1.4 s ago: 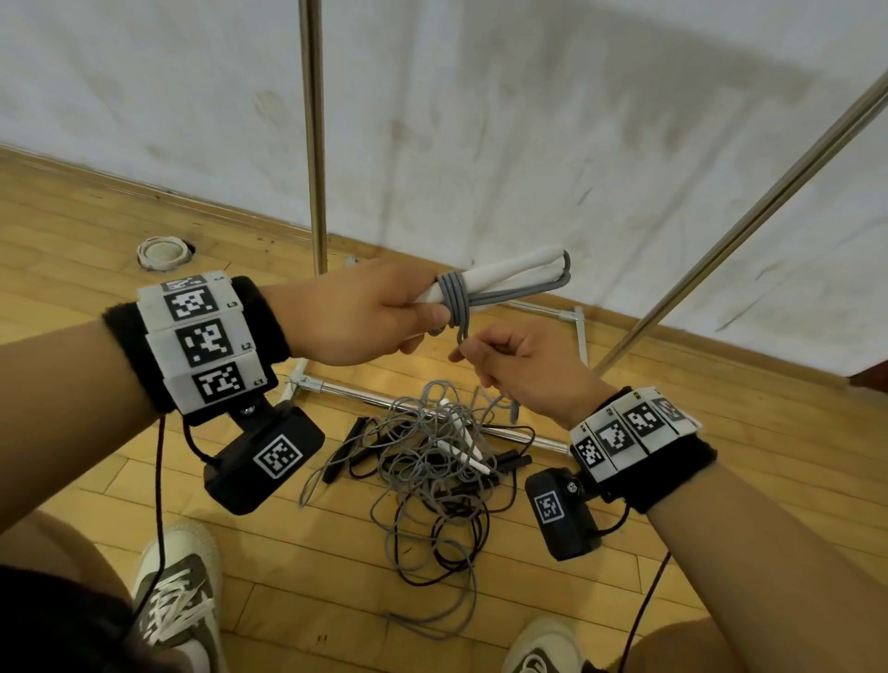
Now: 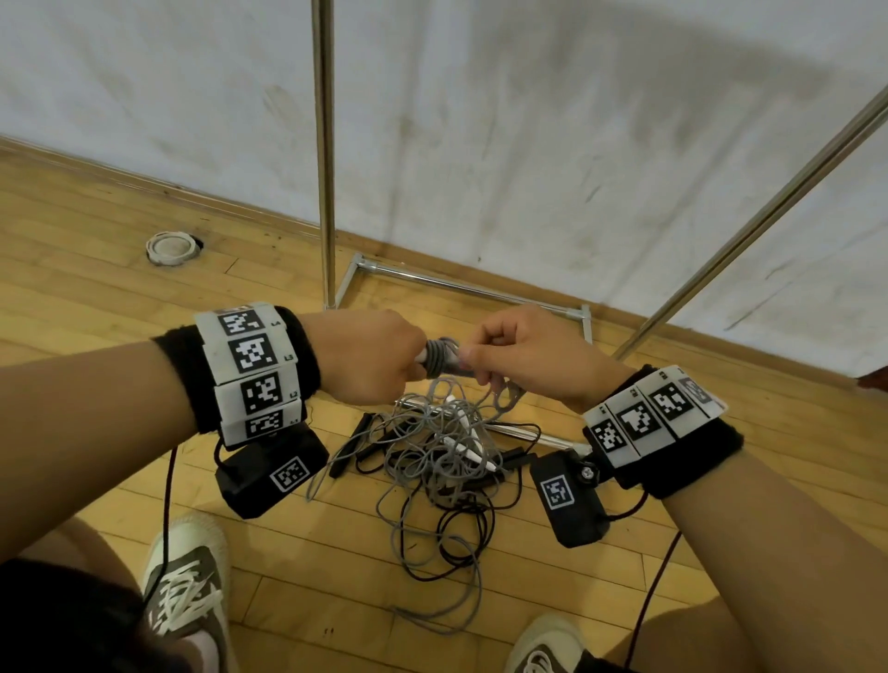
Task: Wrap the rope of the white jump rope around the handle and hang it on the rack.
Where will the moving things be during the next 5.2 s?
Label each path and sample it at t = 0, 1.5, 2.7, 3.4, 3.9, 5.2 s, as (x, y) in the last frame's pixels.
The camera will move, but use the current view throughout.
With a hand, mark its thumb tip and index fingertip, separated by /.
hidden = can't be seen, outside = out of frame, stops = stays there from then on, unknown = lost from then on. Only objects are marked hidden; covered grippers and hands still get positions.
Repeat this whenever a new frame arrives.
white-handled jump rope with gray cord: (441, 357) (434, 266) (477, 326) (448, 370) (455, 285) (448, 382)
left hand: (416, 368)/(395, 369) (422, 273)/(409, 298) (463, 337)/(439, 356) (436, 376)/(408, 388) (439, 298)/(424, 321) (431, 388)/(401, 399)
right hand: (455, 351)/(465, 370) (461, 349)/(455, 321) (479, 346)/(475, 374) (469, 328)/(502, 347) (483, 333)/(473, 329) (475, 336)/(493, 349)

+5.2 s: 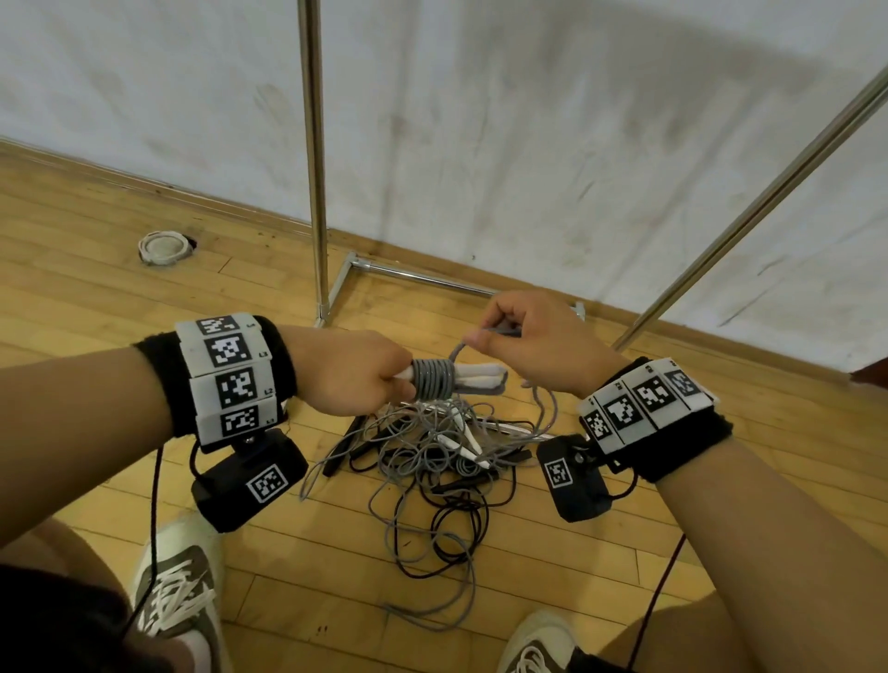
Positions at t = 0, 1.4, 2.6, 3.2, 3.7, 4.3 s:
white-handled jump rope with gray cord: (436, 379) (447, 386) (449, 308) (450, 314) (441, 390) (441, 310)
left hand: (418, 385)/(388, 396) (416, 391)/(386, 406) (420, 321)/(408, 338) (414, 327)/(393, 344) (405, 393)/(377, 404) (408, 322)/(386, 332)
right hand: (463, 332)/(481, 345) (477, 371)/(500, 376) (485, 345)/(462, 343) (481, 348)/(467, 361) (471, 360)/(516, 372) (482, 327)/(489, 339)

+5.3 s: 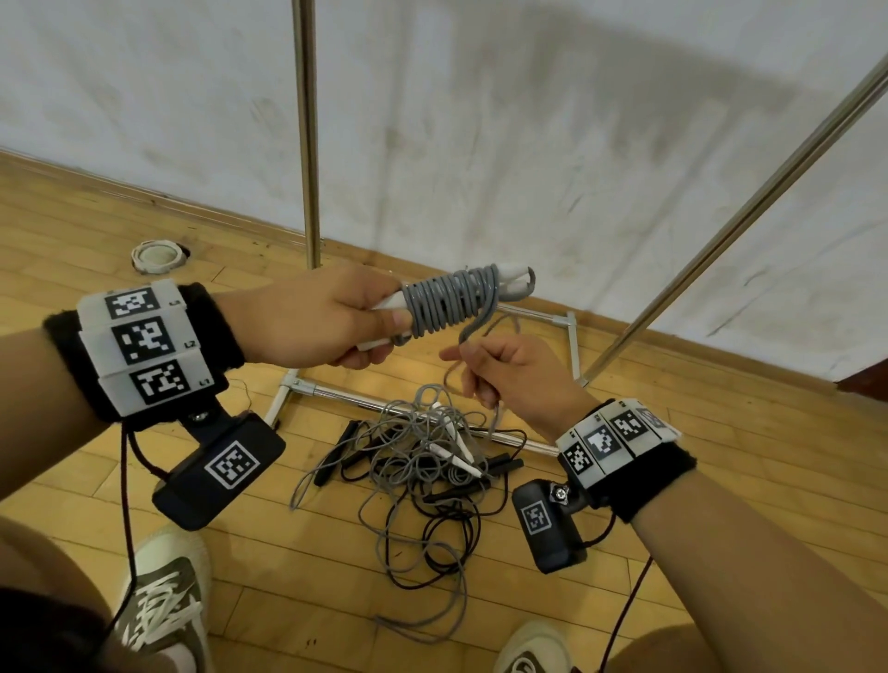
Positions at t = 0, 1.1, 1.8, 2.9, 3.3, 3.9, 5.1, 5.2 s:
white-handled jump rope with gray cord: (447, 300) (431, 338) (467, 283) (442, 351) (454, 295) (465, 314) (445, 328) (453, 303)
left hand: (410, 316)/(394, 338) (403, 346)/(379, 357) (431, 301)/(417, 325) (415, 358)/(390, 366) (423, 308)/(409, 326) (427, 327)/(411, 348) (424, 338)/(401, 351) (427, 318)/(410, 334)
right hand: (458, 340)/(444, 366) (485, 329)/(474, 343) (487, 317)/(471, 339) (496, 321)/(486, 344) (477, 324)/(463, 335) (467, 352)/(454, 356) (474, 334)/(464, 346) (469, 322)/(462, 337)

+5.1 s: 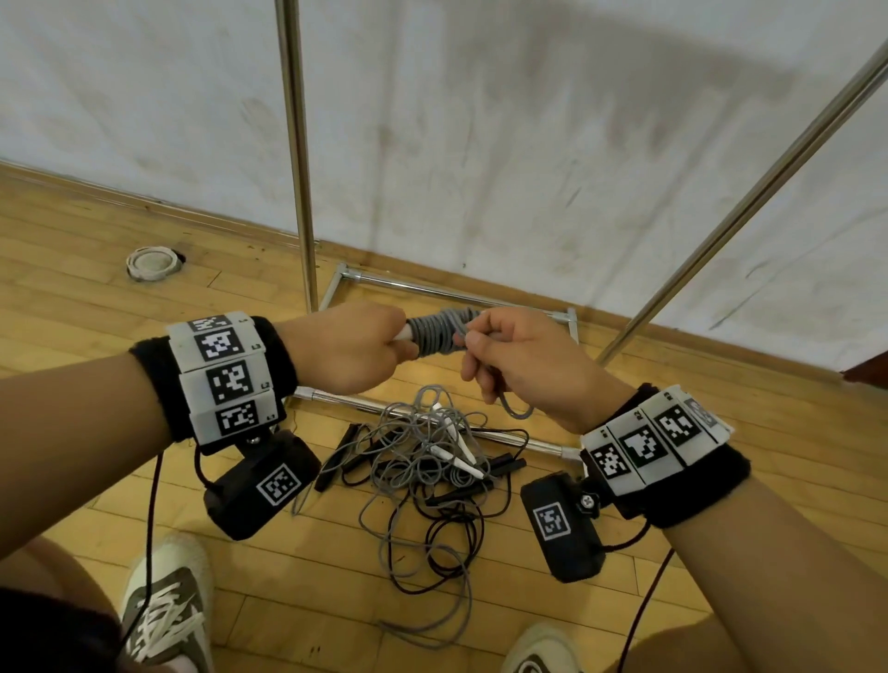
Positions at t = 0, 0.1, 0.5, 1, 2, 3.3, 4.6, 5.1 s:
white-handled jump rope with gray cord: (438, 332) (446, 306) (460, 290) (457, 307) (410, 348) (411, 376) (421, 346) (413, 361)
left hand: (417, 342)/(394, 356) (420, 322)/(403, 339) (430, 315)/(415, 338) (435, 327)/(414, 356) (460, 345)/(439, 339) (457, 404)/(431, 387) (440, 371)/(434, 354) (448, 324)/(448, 349)
right hand: (468, 337)/(458, 350) (462, 325)/(456, 340) (466, 316)/(462, 334) (478, 334)/(487, 290) (456, 343)/(456, 335) (444, 378)/(452, 353) (458, 313)/(456, 315) (489, 292)/(482, 292)

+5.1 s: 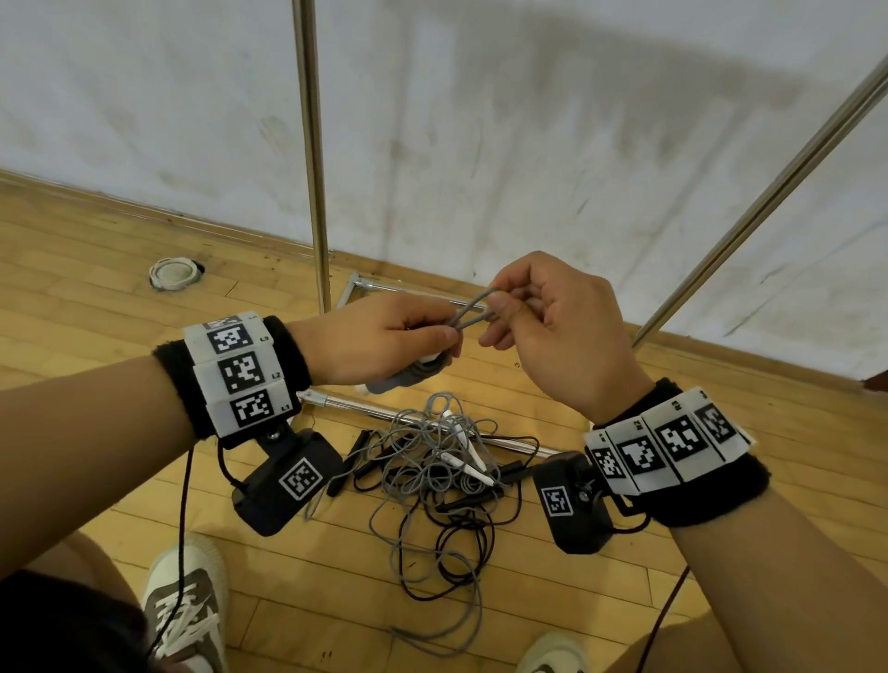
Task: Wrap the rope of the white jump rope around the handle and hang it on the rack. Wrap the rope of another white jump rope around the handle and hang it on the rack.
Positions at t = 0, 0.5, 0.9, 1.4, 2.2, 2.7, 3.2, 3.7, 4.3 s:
white-handled jump rope with gray cord: (423, 366) (439, 365) (432, 354) (445, 187) outside outside outside hidden hidden
left hand: (457, 330)/(457, 355) (460, 339)/(472, 339) (455, 274)/(463, 280) (443, 16)/(459, 5) outside outside (426, 289)/(417, 291) (452, 449)/(452, 452) (456, 463)/(457, 464)
right hand: (497, 299)/(490, 299) (500, 289)/(495, 285) (459, 287)/(474, 274) (488, 47)/(497, 12) outside outside (460, 262)/(466, 261) (474, 457)/(479, 459) (492, 471)/(488, 467)

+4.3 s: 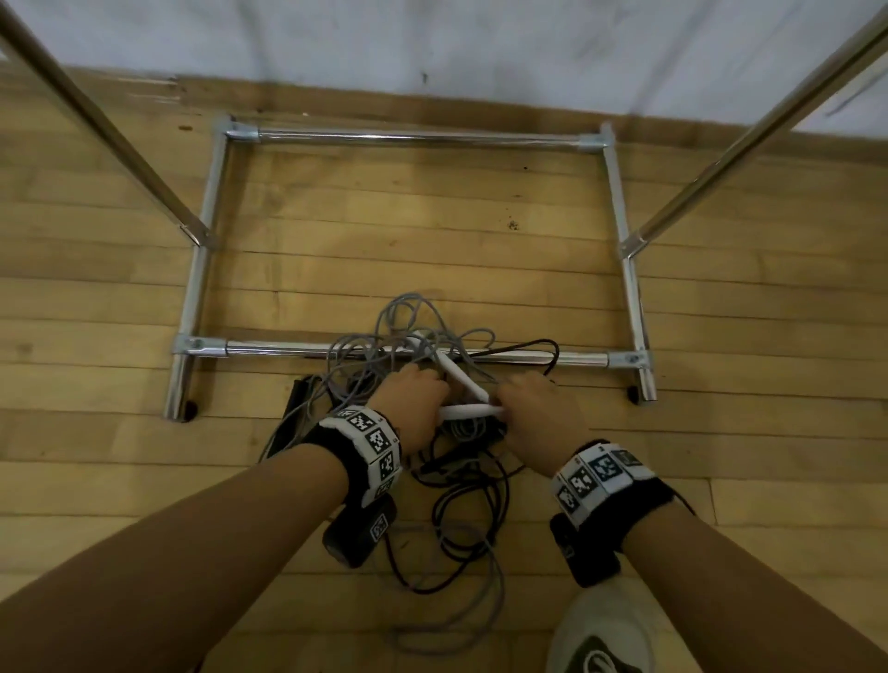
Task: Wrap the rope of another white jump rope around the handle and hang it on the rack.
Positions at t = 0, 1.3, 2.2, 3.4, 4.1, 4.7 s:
white-handled jump rope with gray cord: (461, 393) (485, 224) outside (407, 205) (414, 193) (375, 321)
left hand: (443, 411)/(445, 407) (443, 179)/outside unknown
right hand: (498, 416)/(491, 408) (723, 263)/(680, 312) unknown

